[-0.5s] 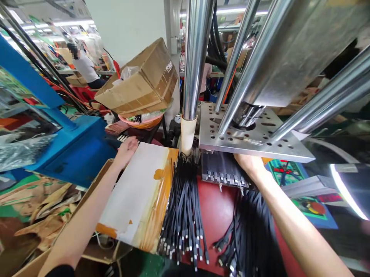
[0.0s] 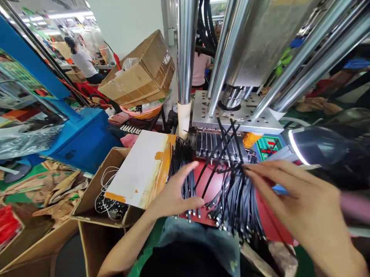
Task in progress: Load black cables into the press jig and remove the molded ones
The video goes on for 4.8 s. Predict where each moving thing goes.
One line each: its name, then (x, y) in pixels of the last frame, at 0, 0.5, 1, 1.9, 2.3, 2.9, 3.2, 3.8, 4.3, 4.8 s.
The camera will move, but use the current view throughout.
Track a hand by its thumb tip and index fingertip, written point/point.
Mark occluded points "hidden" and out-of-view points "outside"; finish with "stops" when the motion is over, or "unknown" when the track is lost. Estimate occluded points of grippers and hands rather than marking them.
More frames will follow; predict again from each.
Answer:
bunch of molded black cables: (223, 154) (245, 242) (233, 268) (150, 167) stops
pair of flat black cables: hidden hidden hidden hidden hidden hidden hidden (193, 217) (211, 200) (207, 191)
left hand: (204, 206)/(203, 173) (241, 255)/(231, 275) outside (138, 165)/(139, 167) (182, 209)/(187, 209) (193, 218)/(192, 203) (190, 219)/(188, 204) (196, 205)/(203, 214) (214, 207)/(222, 223) (217, 181)/(215, 190)

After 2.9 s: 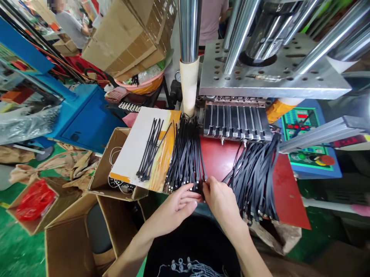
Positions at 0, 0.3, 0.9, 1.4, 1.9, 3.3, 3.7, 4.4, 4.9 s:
pair of flat black cables: hidden hidden (197, 204) (220, 186) (215, 177) (213, 116) (215, 116) (217, 119) (213, 120)
left hand: (198, 204)/(197, 185) (195, 204)/(193, 186) (201, 192)/(209, 198) (223, 196)/(230, 210) (229, 168)/(225, 176) (205, 136)/(213, 130) (204, 136)/(212, 131) (215, 146)/(218, 128) (214, 110)/(213, 109)
right hand: (207, 184)/(207, 188) (209, 193)/(209, 198) (226, 200)/(231, 209) (220, 225)/(217, 218) (214, 186)/(214, 199) (209, 110)/(218, 122) (211, 110)/(215, 120) (227, 126)/(216, 120) (223, 101)/(215, 99)

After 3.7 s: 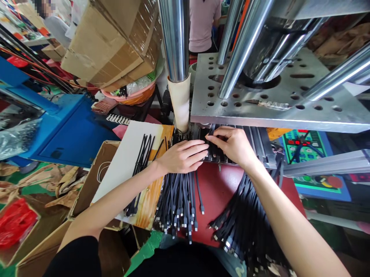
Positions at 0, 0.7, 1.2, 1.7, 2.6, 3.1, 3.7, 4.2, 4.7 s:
pair of flat black cables: hidden hidden hidden hidden (221, 236) (237, 232) (229, 245) (221, 192) (227, 141)
left hand: (199, 161)/(207, 154) (212, 173)/(214, 151) (209, 129)/(208, 127) (181, 211)/(183, 192) (229, 236)/(230, 235) (227, 255)/(226, 230) (250, 242)/(238, 239) (218, 144)/(216, 149) (215, 164)/(223, 154)
right hand: (205, 134)/(211, 143) (225, 151)/(211, 141) (219, 120)/(210, 115) (206, 207)/(205, 210) (226, 276)/outside (222, 238)/(213, 245) (225, 237)/(218, 243) (215, 232)/(227, 248) (220, 137)/(226, 146)

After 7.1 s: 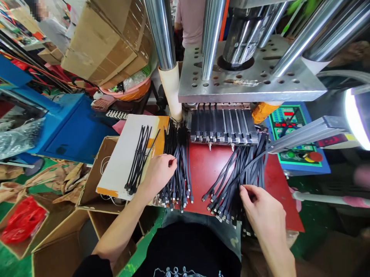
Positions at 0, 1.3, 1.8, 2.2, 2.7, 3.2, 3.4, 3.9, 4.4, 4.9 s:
pair of flat black cables: hidden (213, 205) (222, 205) (220, 193) (213, 176) (237, 122) (232, 123) (231, 122) (231, 124) (228, 124)
left hand: (172, 160)/(175, 166) (227, 212)/(215, 228) (219, 244)/(201, 247) (224, 184)/(228, 191) (226, 153)/(225, 159) (221, 118)/(222, 113) (225, 147)/(227, 137) (233, 153)/(230, 136) (233, 141)/(230, 123) (227, 110)/(225, 113)
right hand: (240, 187)/(241, 192) (217, 222)/(218, 242) (216, 202)/(214, 216) (216, 200)/(210, 211) (201, 200)/(208, 218) (229, 119)/(241, 133) (224, 117)/(232, 126) (225, 115)/(226, 116) (239, 125)/(229, 118) (240, 109)/(228, 103)

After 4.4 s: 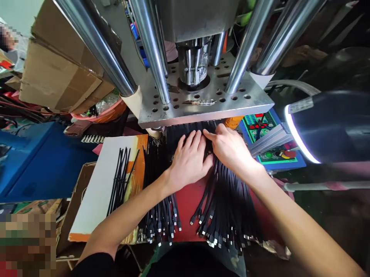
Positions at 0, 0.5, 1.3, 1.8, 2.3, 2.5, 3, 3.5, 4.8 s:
pair of flat black cables: hidden hidden (219, 205) (207, 216) (210, 208) (208, 208) (216, 208) (214, 168) (219, 138)
left hand: (210, 156)/(206, 137) (199, 127)/(199, 128) (174, 212)/(168, 231) (209, 262)/(204, 273) (211, 238)/(209, 215) (215, 202)/(211, 209) (229, 221)/(226, 222) (211, 134)/(203, 146) (218, 151)/(219, 150)
right hand: (214, 139)/(205, 132) (211, 124)/(201, 118) (214, 246)/(208, 263) (199, 255)/(213, 268) (209, 227)/(211, 243) (207, 232)/(204, 241) (212, 221)/(210, 230) (215, 208)/(232, 222) (214, 135)/(215, 135)

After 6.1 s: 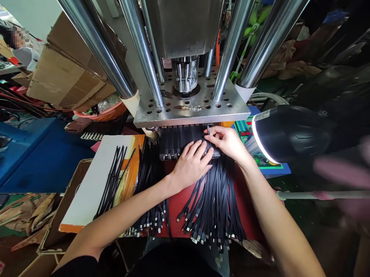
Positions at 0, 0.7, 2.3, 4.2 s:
pair of flat black cables: (208, 139) (210, 143) (203, 144) (203, 144)
left hand: (210, 164)/(211, 149) (205, 131)/(201, 127) (159, 228)/(160, 241) (173, 179)/(175, 165)
right hand: (204, 135)/(204, 134) (208, 122)/(203, 118) (233, 230)/(241, 243) unknown

